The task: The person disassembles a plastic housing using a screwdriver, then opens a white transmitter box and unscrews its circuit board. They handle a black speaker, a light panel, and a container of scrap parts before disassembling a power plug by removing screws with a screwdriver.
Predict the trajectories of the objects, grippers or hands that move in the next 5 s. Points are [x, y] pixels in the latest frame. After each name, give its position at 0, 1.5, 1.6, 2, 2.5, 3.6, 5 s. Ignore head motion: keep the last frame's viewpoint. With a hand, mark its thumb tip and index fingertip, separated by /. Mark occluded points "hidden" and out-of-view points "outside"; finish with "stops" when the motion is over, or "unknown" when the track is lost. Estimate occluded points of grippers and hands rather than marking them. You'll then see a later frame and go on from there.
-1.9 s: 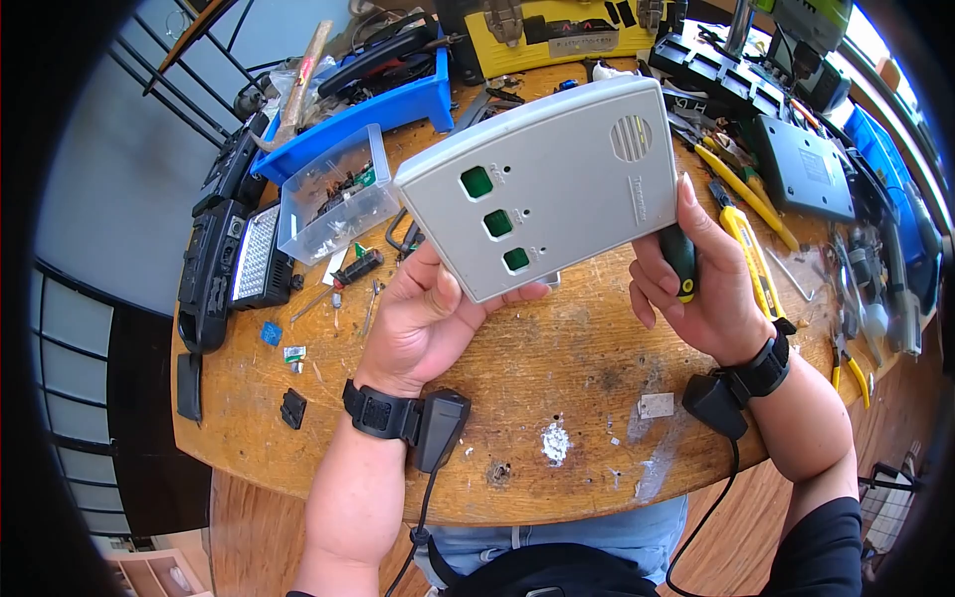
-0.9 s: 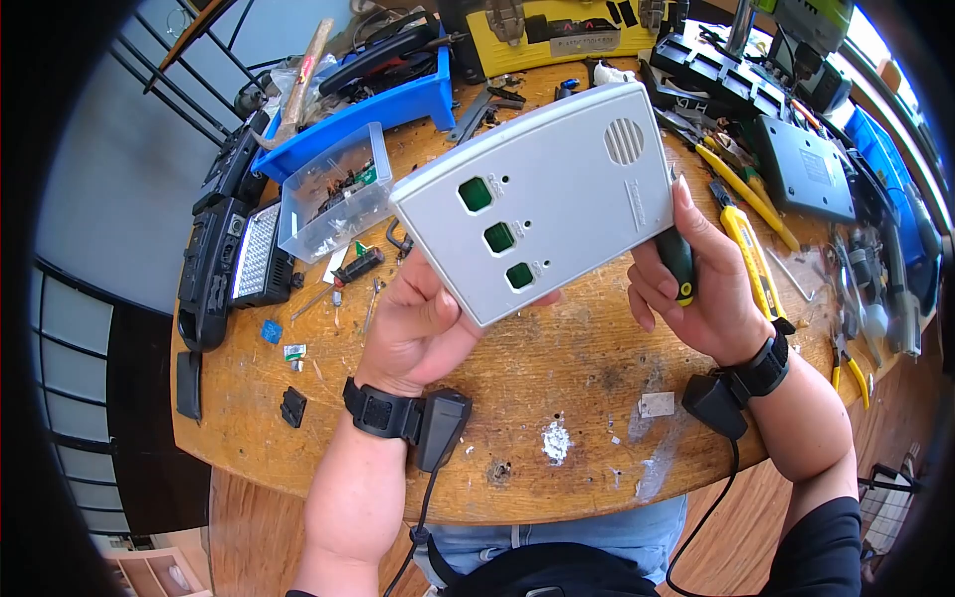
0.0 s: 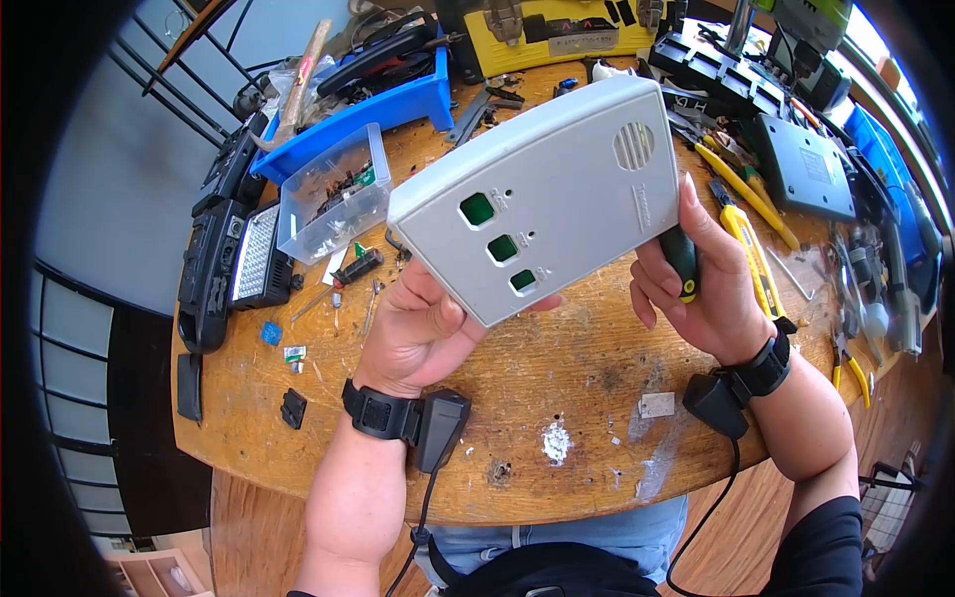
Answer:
left hand: [457, 302]/[492, 211] [452, 284]/[466, 199] [451, 280]/[475, 194] [452, 273]/[472, 200] [446, 268]/[476, 196] [451, 268]/[484, 214] [462, 293]/[485, 199]

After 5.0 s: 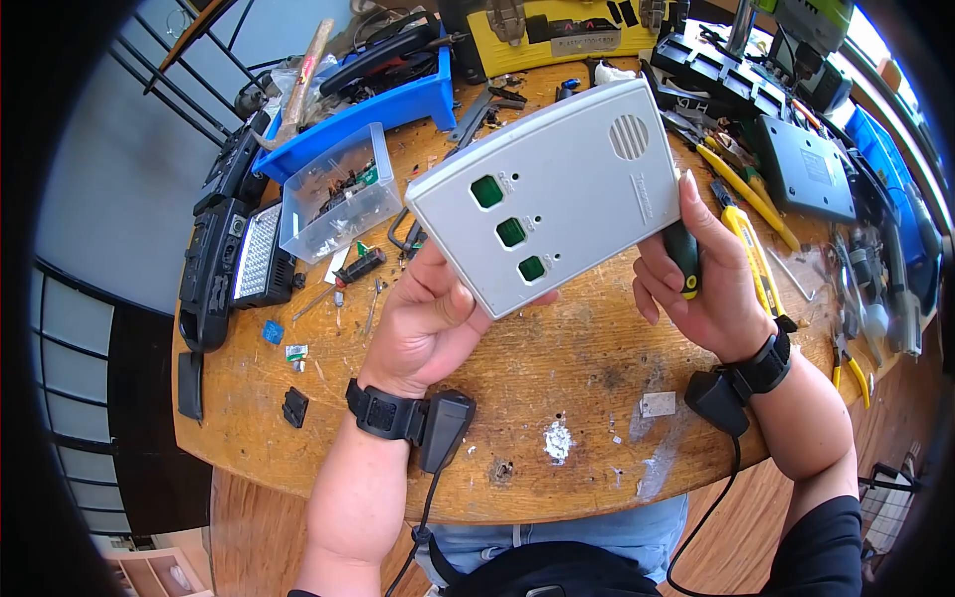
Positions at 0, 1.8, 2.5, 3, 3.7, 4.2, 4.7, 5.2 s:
left hand: [466, 292]/[488, 199] [466, 301]/[484, 212] [470, 287]/[492, 218] [463, 278]/[491, 220] [458, 272]/[490, 214] [463, 278]/[484, 210] [460, 262]/[483, 201] [461, 268]/[479, 203]

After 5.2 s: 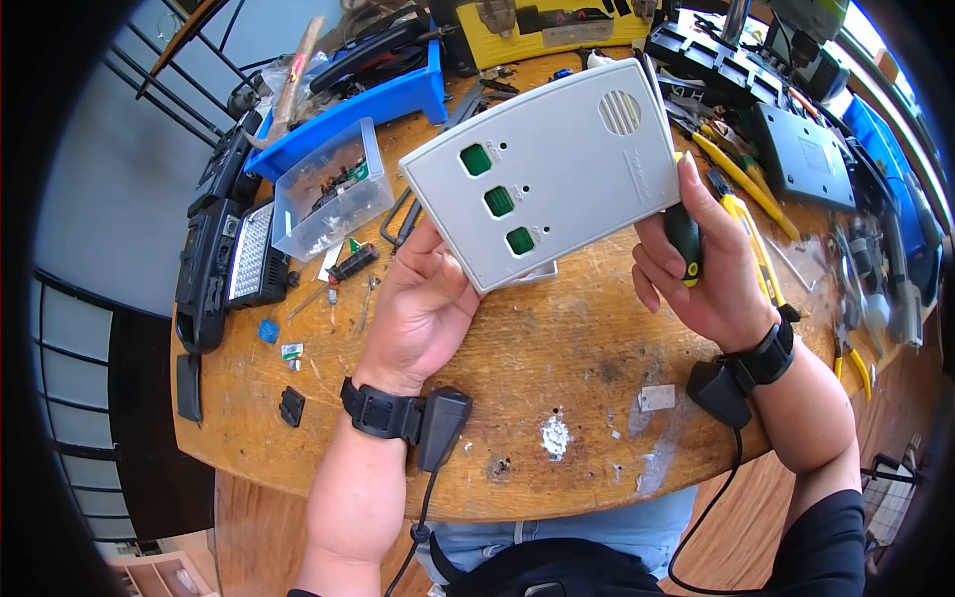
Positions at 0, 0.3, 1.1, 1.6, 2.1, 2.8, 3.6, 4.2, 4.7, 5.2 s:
grey plastic front housing with three square holes and green circuit board: [543, 173] [546, 176] [546, 179] [546, 175] [547, 174] [542, 188] [541, 185] [544, 185] [540, 186] [554, 189]
left hand: [450, 262]/[469, 195] [457, 269]/[480, 206] [445, 271]/[489, 238] [446, 276]/[491, 214] [452, 273]/[482, 208] [453, 290]/[478, 188] [462, 290]/[477, 181] [462, 298]/[480, 183] [461, 302]/[488, 206] [466, 291]/[482, 189]

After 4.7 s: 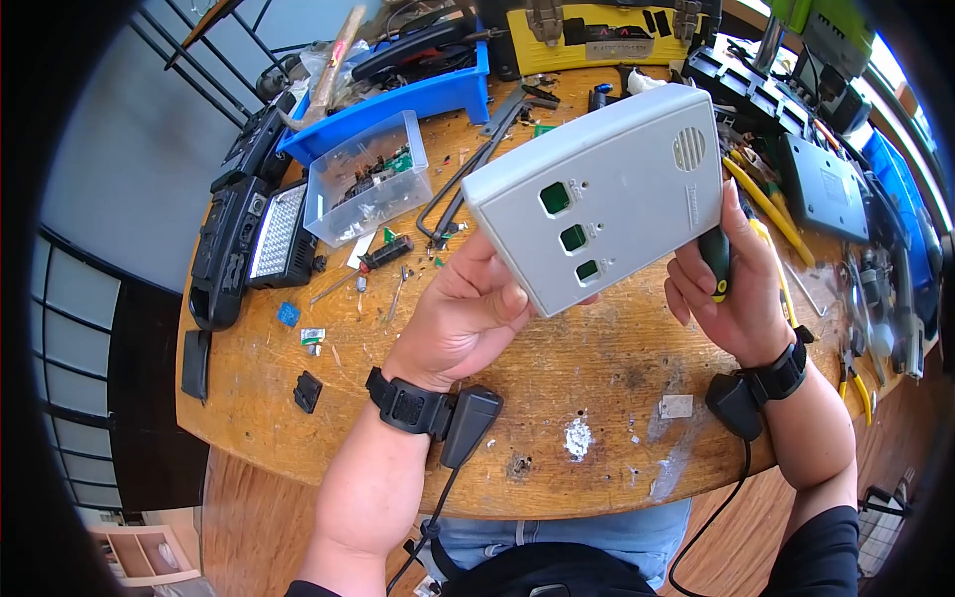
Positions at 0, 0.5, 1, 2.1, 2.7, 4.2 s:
grey plastic front housing with three square holes and green circuit board: [600, 196] [606, 200] [614, 197] [626, 200] [645, 211] [599, 188]
left hand: [520, 298]/[545, 208] [521, 288]/[539, 192] [522, 290]/[540, 191] [498, 285]/[522, 181] [518, 296]/[536, 197] [499, 282]/[526, 194]

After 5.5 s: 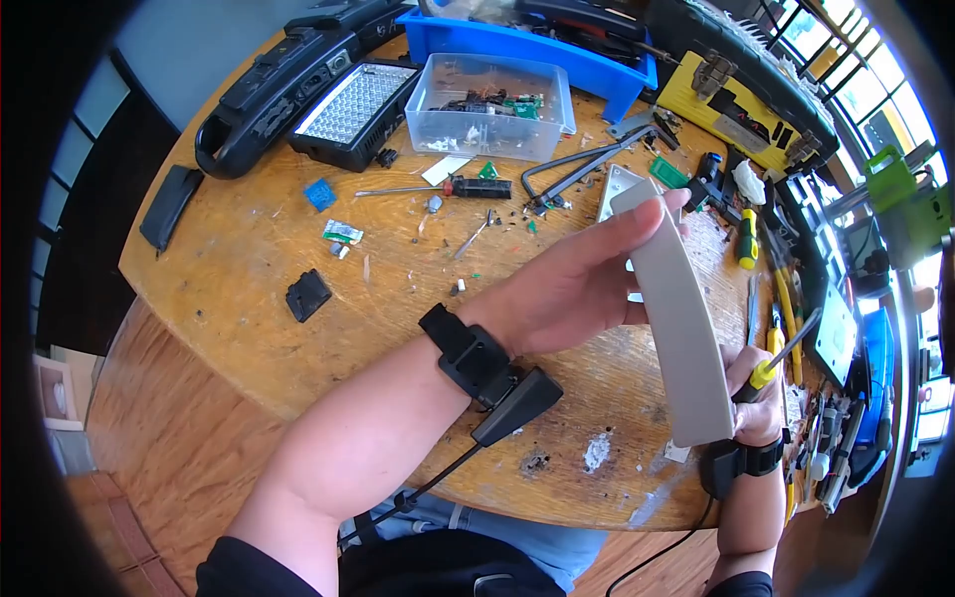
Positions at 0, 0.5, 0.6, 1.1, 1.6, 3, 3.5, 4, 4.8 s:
grey plastic front housing with three square holes and green circuit board: [679, 316] [600, 276] [597, 276] [587, 262] [581, 247] [619, 291] [615, 291] [605, 261] [642, 295]
grey plastic back cover with keyhole slots: [624, 199] hidden hidden hidden hidden [677, 252] [665, 263] [651, 254] [668, 274]
screwdriver with dark green and yellow handle: [764, 373] [752, 319] [752, 323] [733, 306] [696, 262] [676, 354] [651, 365] [729, 283] [735, 296]
left hand: [637, 189]/[679, 205] [586, 144]/[665, 171] [561, 130]/[662, 161] [533, 119]/[664, 145] [512, 114]/[645, 132] [631, 208]/[630, 145] [639, 213]/[640, 142] [594, 164]/[636, 177] [667, 212]/[672, 205]
right hand: [735, 425]/[725, 388] [744, 322]/[719, 308] [740, 325]/[717, 314] [704, 312]/[694, 314] [663, 278]/[674, 291] [659, 360]/[711, 296] [619, 368]/[677, 303] [731, 302]/[740, 273] [681, 381]/[684, 268]

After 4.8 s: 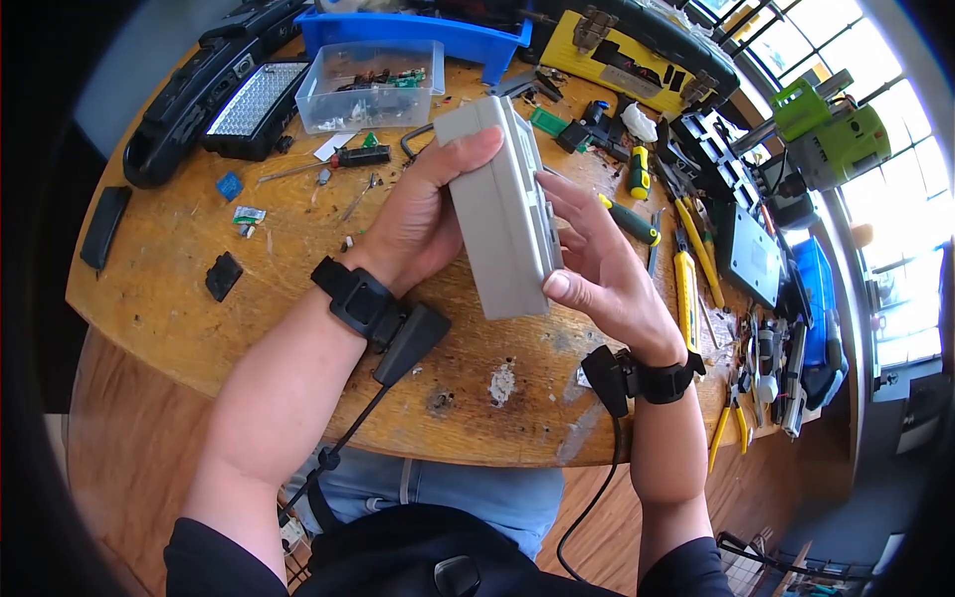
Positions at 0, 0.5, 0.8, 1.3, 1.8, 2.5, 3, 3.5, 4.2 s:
grey plastic front housing with three square holes and green circuit board: [495, 210] [492, 208] [493, 210] [485, 197] [490, 201] [552, 148] [564, 169] [531, 128] [564, 150]
grey plastic back cover with keyhole slots: [534, 197] [531, 199] [532, 199] [525, 186] [535, 192] [557, 174] [562, 215] [535, 149] [567, 150]
left hand: [493, 125]/[521, 131] [493, 131]/[512, 128] [491, 130]/[509, 112] [451, 101]/[502, 103] [449, 100]/[513, 101] [548, 206]/[546, 152] [550, 247]/[554, 159] [534, 204]/[539, 139] [503, 152]/[549, 145]
right hand: [546, 281]/[546, 187] [547, 281]/[548, 179] [543, 299]/[552, 174] [575, 231]/[534, 196] [570, 243]/[532, 200] [574, 233]/[596, 161] [573, 242]/[599, 164] [593, 227]/[617, 150] [642, 205]/[596, 180]

